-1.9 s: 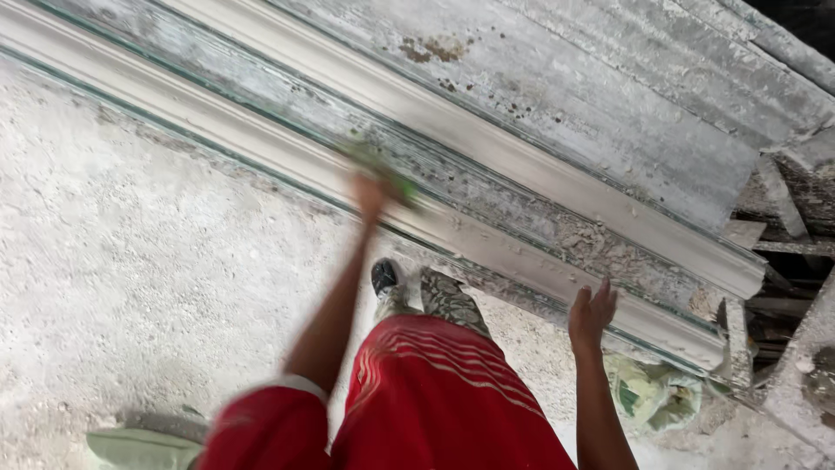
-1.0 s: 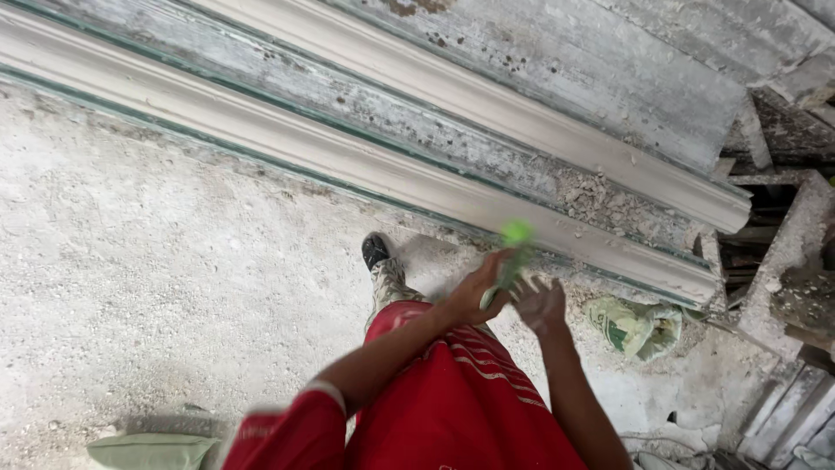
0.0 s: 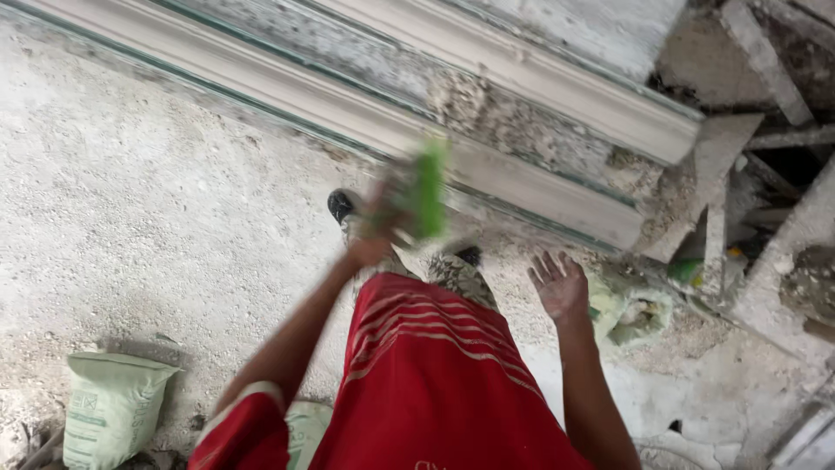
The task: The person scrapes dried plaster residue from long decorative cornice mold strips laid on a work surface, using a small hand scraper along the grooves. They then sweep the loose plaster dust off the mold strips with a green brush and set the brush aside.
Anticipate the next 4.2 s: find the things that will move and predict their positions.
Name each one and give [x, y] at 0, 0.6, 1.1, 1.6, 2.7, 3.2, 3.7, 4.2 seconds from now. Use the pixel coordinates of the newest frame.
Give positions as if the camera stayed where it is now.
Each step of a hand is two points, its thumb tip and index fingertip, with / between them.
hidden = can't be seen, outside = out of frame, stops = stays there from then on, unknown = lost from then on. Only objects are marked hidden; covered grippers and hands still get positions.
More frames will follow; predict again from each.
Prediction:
green hand brush: [417, 193] [528, 255] [610, 295] [379, 125] [466, 96] [545, 160] [547, 158] [394, 132]
left hand: [369, 187]/[400, 174] [496, 267]/[502, 230] [568, 284]/[564, 246] [384, 117]/[340, 88] [432, 104]/[439, 61] [526, 177]/[527, 123] [554, 172]/[537, 124] [402, 126]/[370, 105]
right hand: [569, 259]/[553, 254] [591, 262]/[566, 253] [644, 262]/[617, 251] [641, 253]/[622, 245] [631, 180]/[654, 170] [651, 189]/[651, 193] [667, 227]/[641, 230] [656, 220]/[642, 218]

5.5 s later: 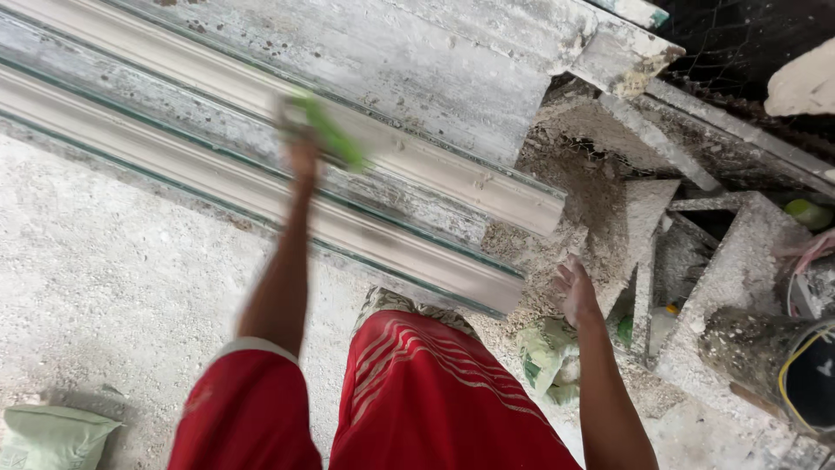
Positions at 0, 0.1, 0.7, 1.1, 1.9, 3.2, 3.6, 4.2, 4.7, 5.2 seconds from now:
green hand brush: [322, 132] [451, 185] [385, 136] [395, 98] [322, 30] [477, 165] [552, 286] [240, 308] [25, 282] outside
left hand: [334, 120]/[299, 91] [458, 179]/[433, 142] [384, 117]/[370, 98] [372, 99]/[382, 69] [339, 44]/[333, 29] [533, 169]/[531, 150] [546, 280]/[560, 238] [189, 305]/[192, 280] outside outside
right hand: [580, 257]/[568, 256] [584, 243]/[570, 242] [594, 221]/[590, 226] [598, 194]/[605, 191] [577, 210]/[581, 214] [613, 266]/[606, 272] [604, 259]/[570, 249] [280, 251]/[256, 269] [57, 225]/[51, 254] outside

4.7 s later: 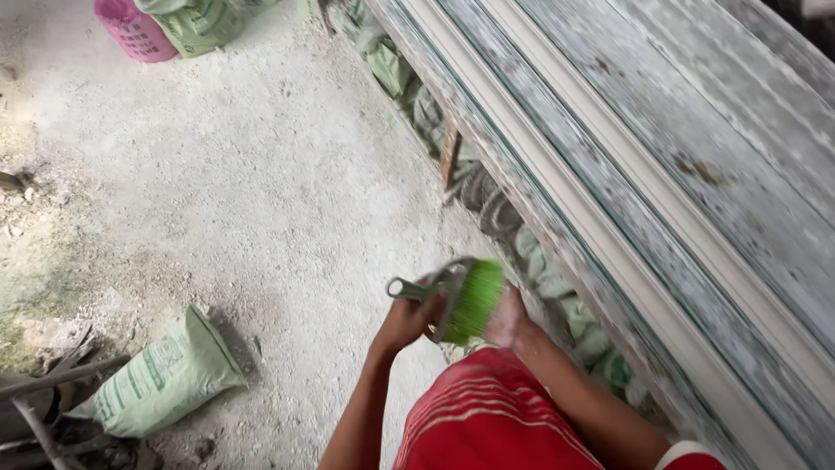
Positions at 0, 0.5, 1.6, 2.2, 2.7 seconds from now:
green hand brush: [463, 300] [307, 230] outside outside hidden
left hand: [432, 292]/[435, 277] [305, 236]/[302, 234] outside outside outside
right hand: [497, 269]/[460, 278] [411, 175]/[423, 176] outside outside [454, 46]/[450, 54]

